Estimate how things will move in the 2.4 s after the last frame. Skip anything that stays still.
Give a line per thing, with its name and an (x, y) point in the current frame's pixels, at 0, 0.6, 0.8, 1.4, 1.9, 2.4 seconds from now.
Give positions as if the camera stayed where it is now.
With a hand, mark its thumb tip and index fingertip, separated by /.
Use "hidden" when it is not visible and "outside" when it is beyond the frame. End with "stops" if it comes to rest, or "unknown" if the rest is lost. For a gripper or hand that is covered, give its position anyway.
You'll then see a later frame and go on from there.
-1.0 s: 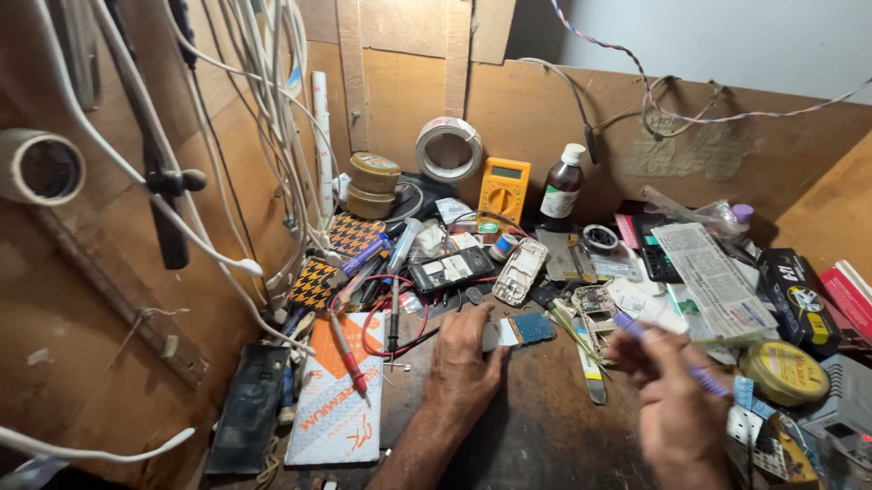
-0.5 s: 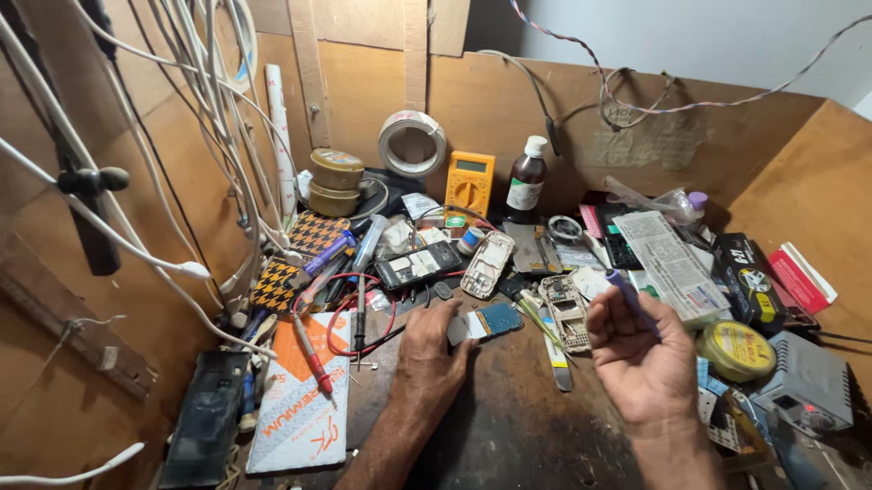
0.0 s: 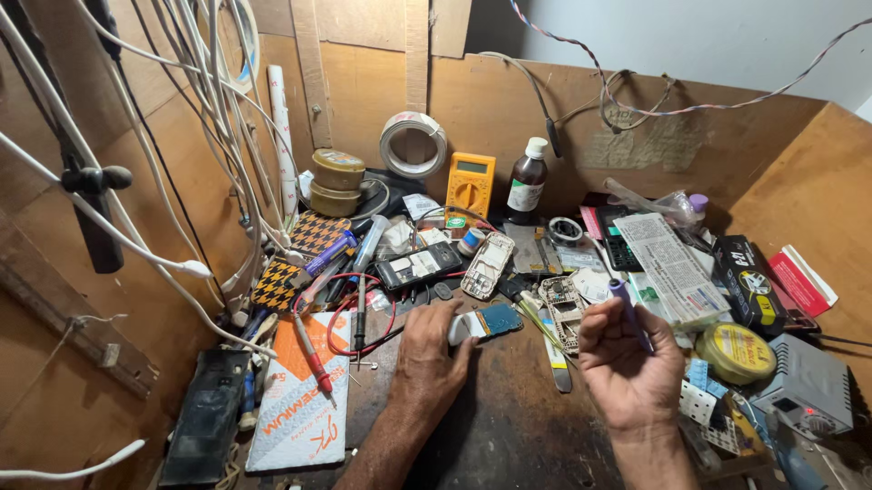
purple soldering iron: (631, 313) (627, 268) (605, 270) (582, 313) (557, 353) (548, 355)
left hand: (471, 338)/(457, 298) (563, 417)/(561, 398) (571, 425)/(566, 406) (532, 403)/(532, 389) (462, 339)/(453, 311) (476, 328)/(453, 292)
right hand: (642, 306)/(628, 297) (651, 274)/(623, 262) (627, 270)/(603, 261) (576, 302)/(557, 293) (536, 344)/(531, 335) (528, 348)/(526, 335)

